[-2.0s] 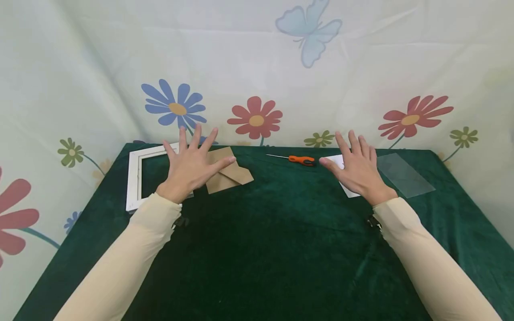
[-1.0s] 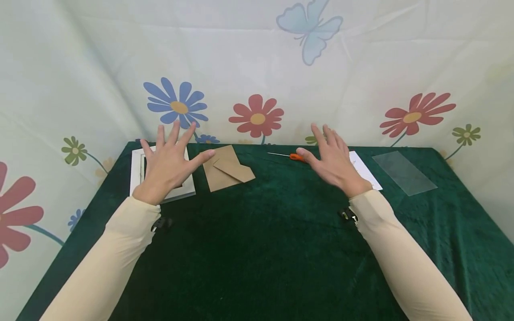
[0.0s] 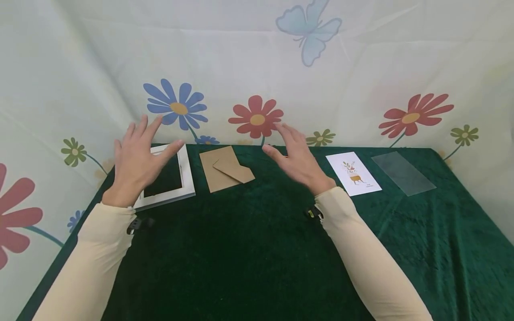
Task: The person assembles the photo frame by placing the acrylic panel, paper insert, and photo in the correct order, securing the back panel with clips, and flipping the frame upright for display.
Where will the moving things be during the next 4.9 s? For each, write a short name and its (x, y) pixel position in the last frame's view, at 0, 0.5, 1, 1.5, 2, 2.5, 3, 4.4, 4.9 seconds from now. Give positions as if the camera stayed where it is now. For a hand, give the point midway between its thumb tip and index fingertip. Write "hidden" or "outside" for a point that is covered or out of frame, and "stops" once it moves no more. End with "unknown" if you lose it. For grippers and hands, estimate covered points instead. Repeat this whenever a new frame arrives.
left hand: (168, 129) (140, 124) (123, 134) unknown
right hand: (264, 137) (247, 136) (231, 137) (217, 140) (199, 141) (190, 150) (186, 162) (183, 170) (184, 168)

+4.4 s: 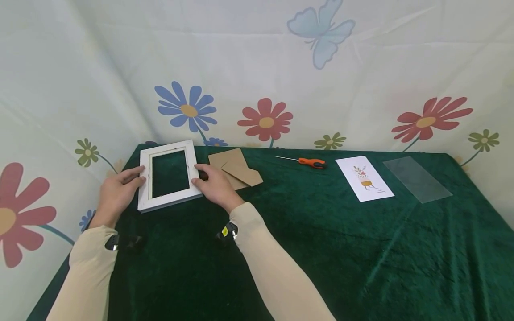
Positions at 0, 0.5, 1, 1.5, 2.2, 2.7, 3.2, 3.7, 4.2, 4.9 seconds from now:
white photo frame: (169, 174) (167, 174) (168, 170) (170, 168) (182, 161) (202, 155) (224, 155) (250, 162) (271, 170) (289, 183)
left hand: (141, 170) (141, 169) (141, 166) (142, 163) (152, 157) (172, 150) (193, 150) (218, 155) (240, 162) (258, 173)
right hand: (191, 171) (193, 170) (193, 167) (196, 164) (207, 156) (228, 151) (248, 152) (271, 160) (292, 167) (308, 178)

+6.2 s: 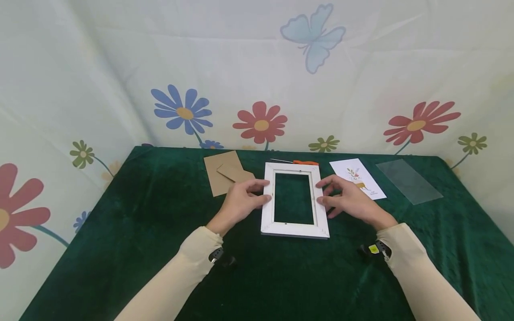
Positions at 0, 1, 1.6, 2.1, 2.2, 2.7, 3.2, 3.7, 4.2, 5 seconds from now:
right hand: (311, 192) (310, 194) (310, 194) (311, 194) (311, 194) (312, 193) (313, 191) (332, 178) (351, 169) (380, 166)

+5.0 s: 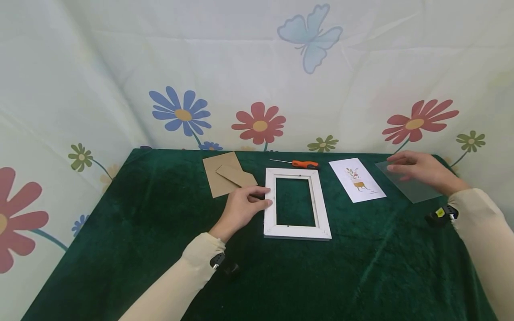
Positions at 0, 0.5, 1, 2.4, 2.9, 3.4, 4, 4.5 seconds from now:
clear acrylic panel: (408, 181) (408, 181) (408, 181) hidden hidden (409, 179) (410, 171) (398, 163)
right hand: (380, 165) (392, 162) (406, 164) unknown

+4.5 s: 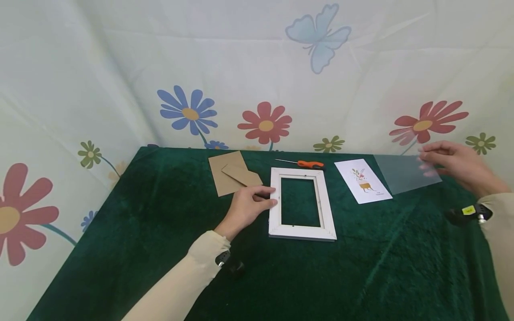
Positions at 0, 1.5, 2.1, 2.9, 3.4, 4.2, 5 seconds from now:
clear acrylic panel: (406, 164) (336, 157) (318, 164) (307, 175) (303, 180) (300, 188) (300, 193)
right hand: (408, 153) (342, 154) (326, 162) (317, 172) (313, 177) (312, 170) (312, 171)

